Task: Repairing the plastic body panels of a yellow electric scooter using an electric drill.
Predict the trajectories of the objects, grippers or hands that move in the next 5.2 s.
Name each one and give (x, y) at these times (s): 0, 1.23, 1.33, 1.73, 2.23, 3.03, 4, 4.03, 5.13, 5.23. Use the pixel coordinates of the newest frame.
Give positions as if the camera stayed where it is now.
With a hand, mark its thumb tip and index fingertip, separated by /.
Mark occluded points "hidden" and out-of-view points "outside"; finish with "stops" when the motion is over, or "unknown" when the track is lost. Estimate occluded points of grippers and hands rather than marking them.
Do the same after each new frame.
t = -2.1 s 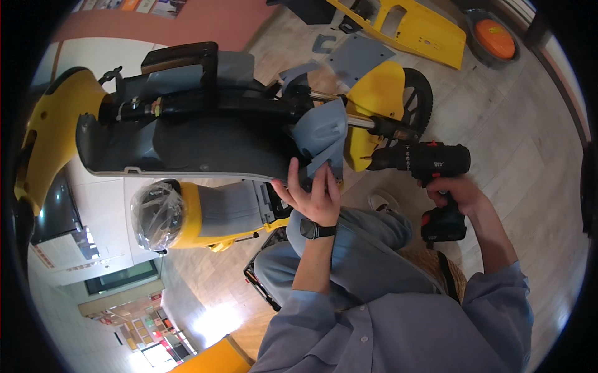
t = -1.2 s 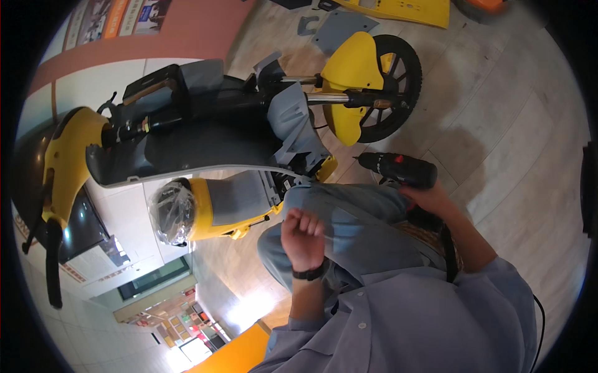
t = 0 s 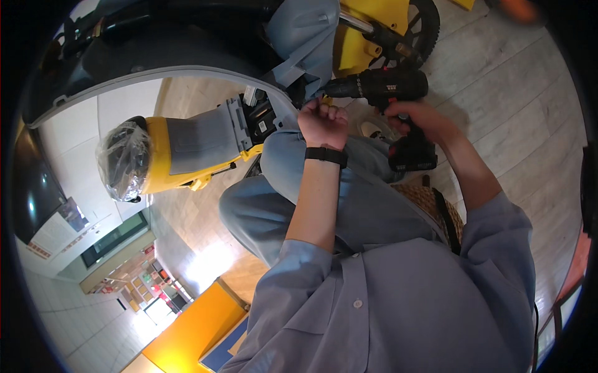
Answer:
black cordless drill: (391, 92) (391, 88) (391, 89) (392, 89) (393, 86) (384, 84) (385, 87) (385, 87) (447, 136) (451, 142)
right hand: (389, 110)/(379, 112) (385, 109)/(387, 111) (384, 109)/(387, 111) (385, 108)/(384, 109) (384, 107)/(387, 108) (390, 107)/(383, 107) (395, 110)/(386, 109) (396, 109)/(387, 109) (452, 145)/(454, 126) (455, 153)/(457, 133)

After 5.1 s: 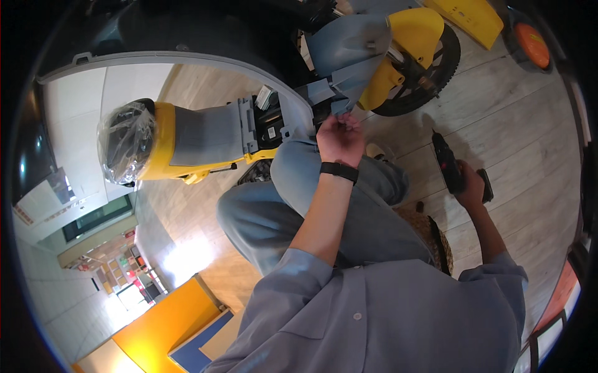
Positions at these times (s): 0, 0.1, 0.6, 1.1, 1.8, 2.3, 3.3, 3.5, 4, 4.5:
black cordless drill: (451, 171) (453, 176) (435, 178) (442, 173) (442, 173) (442, 173) hidden hidden hidden hidden
left hand: (333, 115)/(335, 114) (334, 114)/(336, 114) (333, 117)/(335, 117) (331, 118)/(333, 121) (331, 120)/(339, 116) (334, 126)/(344, 118) (212, 259)/(213, 254) (261, 234)/(260, 233) (292, 225)/(295, 221) (270, 226)/(280, 221)
right hand: (452, 178)/(458, 161) (454, 185)/(459, 167) (441, 192)/(445, 170) (405, 141)/(404, 134) (344, 116)/(349, 112) (348, 116)/(352, 112) (358, 121)/(360, 114) (366, 108)/(369, 101) (390, 76)/(385, 83) (364, 104)/(364, 106)

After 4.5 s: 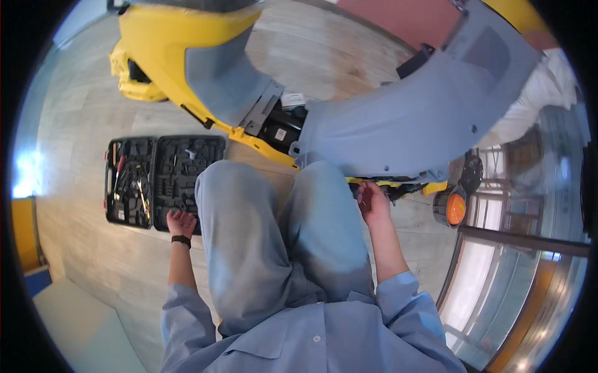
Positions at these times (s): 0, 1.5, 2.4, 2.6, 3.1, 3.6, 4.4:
large grey leg shield panel with storage pockets: (425, 117) (366, 105) (363, 90) (354, 86) (339, 90) (319, 75) (313, 54)
left hand: (167, 210)/(177, 210) (295, 127)/(274, 123) (256, 122)/(247, 127) (247, 121)/(239, 126) (247, 119)/(239, 122) (241, 127)/(233, 127) (261, 123)/(254, 131)
right hand: (370, 180)/(367, 181) (444, 115)/(443, 117) (443, 109)/(434, 112) (433, 104)/(427, 108) (422, 100)/(424, 111) (411, 90)/(414, 104) (412, 68)/(422, 80)

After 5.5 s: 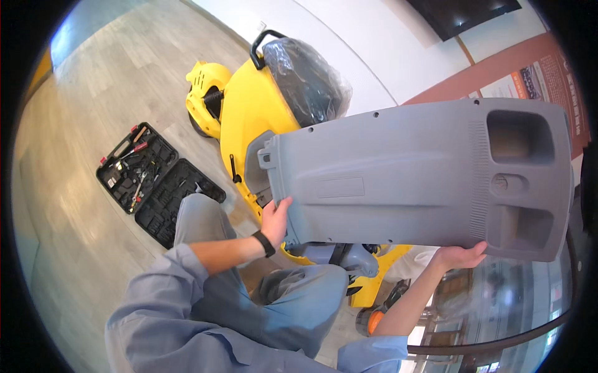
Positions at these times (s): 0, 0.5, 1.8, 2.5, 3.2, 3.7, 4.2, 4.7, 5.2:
large grey leg shield panel with storage pockets: (416, 177) (351, 101) (288, 128) (362, 276) (392, 363) outside (334, 356) (316, 348) (323, 350)
left hand: (287, 196)/(292, 199) (223, 245)/(206, 218) (92, 251)/(85, 241) (99, 222)/(94, 204) (351, 344)/(357, 337) (330, 351)/(329, 347) (330, 304)/(324, 303) (294, 235)/(293, 234) (289, 252)/(286, 253)
right hand: (485, 244)/(488, 230) (479, 149)/(469, 126) (345, 166)/(311, 138) (308, 323)/(318, 304) outside outside (322, 357)/(324, 355) (298, 352)/(302, 347) (288, 349)/(292, 346)

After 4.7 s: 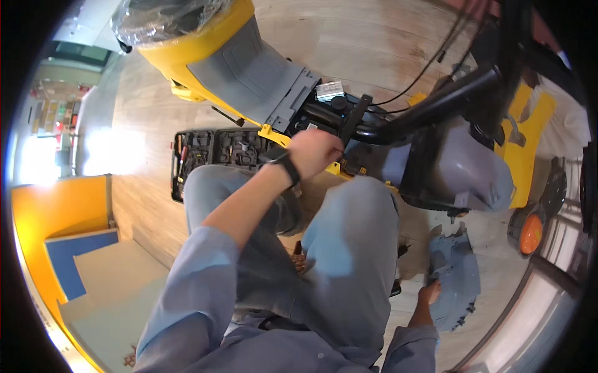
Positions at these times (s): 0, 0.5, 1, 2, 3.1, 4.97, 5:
small dark metal clip: hidden hidden hidden (311, 198) (382, 218) hidden hidden
left hand: (335, 154)/(335, 153) (370, 167)/(369, 170) (380, 169)/(376, 171) (300, 208)/(303, 200) (375, 221)/(377, 214) (386, 202)/(387, 147) (387, 199)/(387, 145)
right hand: (430, 289)/(437, 279) (416, 288)/(422, 282) (421, 283)/(425, 278) (402, 248)/(405, 244) (382, 226)/(386, 216) (396, 213)/(405, 211) (398, 213)/(406, 212)

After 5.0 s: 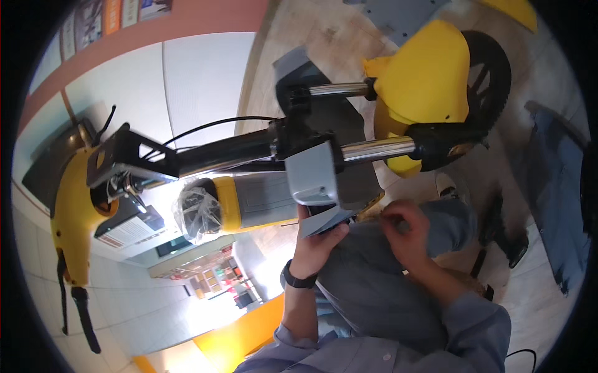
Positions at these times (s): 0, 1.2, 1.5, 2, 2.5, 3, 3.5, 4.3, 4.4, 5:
small dark metal clip: hidden (280, 259) (279, 246) hidden hidden hidden hidden hidden hidden hidden
left hand: (343, 229)/(313, 194) (321, 193)/(343, 185) (319, 195)/(341, 180) (327, 206)/(347, 186) (315, 202)/(336, 187) (354, 211)/(360, 208) (354, 216)/(349, 208) (361, 225)/(353, 214) (369, 220)/(359, 211) (357, 187)/(349, 179)
right hand: (384, 219)/(387, 212) (284, 261)/(279, 257) (281, 249)/(276, 246) (272, 260)/(268, 254) (273, 264)/(267, 256) (267, 275)/(265, 270) (247, 284)/(241, 275) (200, 308)/(200, 291) (275, 303)/(273, 288) (472, 164)/(474, 157)

